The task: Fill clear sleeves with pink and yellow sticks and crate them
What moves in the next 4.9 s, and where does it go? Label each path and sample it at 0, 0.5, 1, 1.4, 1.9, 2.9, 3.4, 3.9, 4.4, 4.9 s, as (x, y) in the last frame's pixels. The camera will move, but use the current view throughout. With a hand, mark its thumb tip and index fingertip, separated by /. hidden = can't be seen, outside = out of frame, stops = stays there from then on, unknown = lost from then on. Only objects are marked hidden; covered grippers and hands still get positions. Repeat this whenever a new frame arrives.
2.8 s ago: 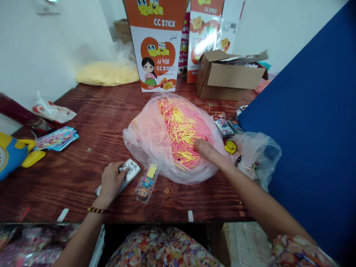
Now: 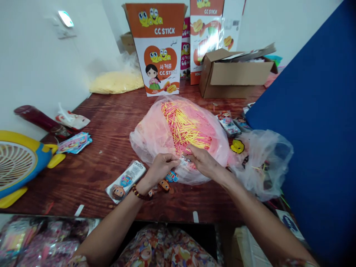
clear cartoon sleeve: (172, 173) (175, 176) (178, 172) (180, 167) (171, 161) (162, 166) (164, 168) (164, 169) (165, 169) (167, 172)
bunch of pink sticks: (187, 152) (202, 145) (186, 157) (183, 163) (174, 156) (163, 160) (166, 163) (166, 164) (167, 163) (170, 167)
left hand: (181, 162)/(176, 168) (182, 164)/(178, 173) (183, 161)/(184, 164) (182, 160)/(183, 159) (168, 152)/(173, 153) (163, 166)/(163, 169) (166, 169)/(166, 170) (165, 169)/(166, 171) (166, 170)/(166, 173) (168, 172)/(167, 177)
right hand: (185, 156)/(188, 157) (201, 140)/(199, 138) (188, 149)/(182, 146) (185, 145)/(177, 146) (181, 152)/(181, 147) (164, 158)/(169, 163) (169, 149)/(174, 156) (167, 153)/(173, 158) (169, 153)/(175, 161) (172, 158)/(173, 160)

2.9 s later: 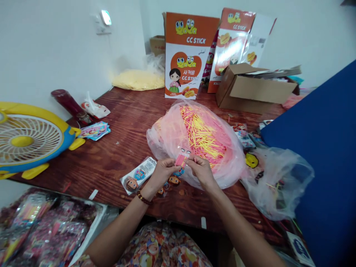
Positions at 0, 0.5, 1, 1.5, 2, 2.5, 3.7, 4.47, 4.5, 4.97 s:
clear cartoon sleeve: (179, 166) (182, 169) (181, 169) (181, 170) (183, 173) (184, 171) (167, 179) (165, 180) stops
bunch of pink sticks: (180, 160) (183, 164) (183, 165) (184, 165) (186, 168) (186, 166) (170, 172) stops
left hand: (184, 166)/(182, 169) (187, 170)/(185, 171) (185, 169)/(184, 172) (185, 170)/(183, 174) (187, 173)/(184, 177) (188, 171)/(186, 173) (166, 172)/(166, 163) (146, 165)/(143, 161) (146, 165)/(143, 161) (142, 163)/(141, 161)
right hand: (185, 159)/(188, 164) (193, 151)/(195, 158) (192, 154)/(195, 160) (192, 155)/(196, 163) (192, 160)/(192, 163) (193, 152)/(195, 155) (221, 155)/(220, 158) (216, 158)/(214, 157) (216, 158)/(214, 157) (217, 154)/(217, 158)

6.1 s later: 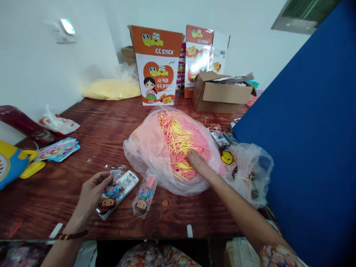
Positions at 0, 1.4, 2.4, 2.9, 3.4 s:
clear cartoon sleeve: (111, 191) (125, 201) (163, 194) (160, 194) (163, 195)
left hand: (115, 177)/(111, 175) (133, 185)/(129, 186) (171, 177)/(167, 181) (168, 179)/(165, 187) (170, 177)/(170, 184)
right hand: (190, 158)/(187, 159) (182, 161)/(179, 163) (179, 168)/(179, 170) (180, 162)/(179, 164) (179, 162)/(174, 163)

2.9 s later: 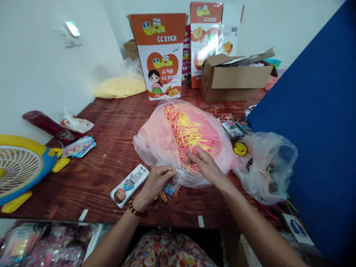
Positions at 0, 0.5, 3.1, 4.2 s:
clear cartoon sleeve: (169, 186) (172, 187) (216, 195) (200, 192)
bunch of pink and yellow sticks: (190, 154) (190, 157) (225, 191) (206, 188)
right hand: (188, 154)/(188, 157) (188, 154)/(182, 156) (233, 179)/(230, 186) (215, 171)/(213, 173)

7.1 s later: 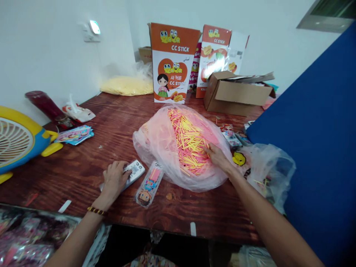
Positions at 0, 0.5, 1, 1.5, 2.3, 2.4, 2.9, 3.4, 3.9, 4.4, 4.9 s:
clear cartoon sleeve: hidden (123, 175) (123, 181) (123, 188) (146, 196) (152, 198) (157, 204) (154, 204) (159, 202) (159, 197) (158, 192)
bunch of pink and yellow sticks: hidden hidden hidden hidden (210, 156) (209, 156) (183, 165) (166, 174) (179, 164) (171, 171) (157, 184)
right hand: (205, 148)/(206, 152) (201, 156)/(204, 157) (204, 150)/(203, 154) (207, 157)/(202, 158) (205, 155)/(205, 155) (205, 155)/(204, 153) (180, 159)/(181, 158) (162, 181)/(164, 186) (178, 159)/(177, 158) (165, 172)/(162, 171) (158, 180)/(153, 167)

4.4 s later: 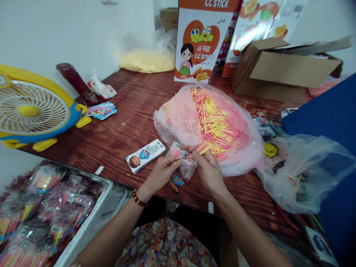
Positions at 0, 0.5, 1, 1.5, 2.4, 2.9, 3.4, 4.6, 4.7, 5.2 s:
clear cartoon sleeve: (180, 175) (178, 170) (175, 160) (174, 165) stops
clear cartoon sleeve: hidden hidden hidden hidden hidden hidden (148, 155) (143, 152) (145, 153) (163, 168)
bunch of pink and yellow sticks: (199, 151) (182, 162) (177, 155) (175, 159) (177, 155) stops
left hand: (184, 161)/(184, 169) (182, 156)/(183, 160) (181, 159)/(181, 159) (177, 164)/(176, 163) (157, 150)/(153, 140) (154, 149)/(150, 145) (151, 147)/(147, 145) (148, 138)/(142, 138) (153, 141)/(148, 140) (170, 155)/(164, 156)
right hand: (194, 152)/(190, 150) (187, 158)/(181, 145) (186, 155)/(186, 155) (185, 158)/(183, 159) (229, 144)/(227, 144) (220, 141)/(220, 137) (227, 138)/(229, 143) (226, 140)/(226, 144) (226, 139)/(226, 143) (226, 138)/(231, 143)

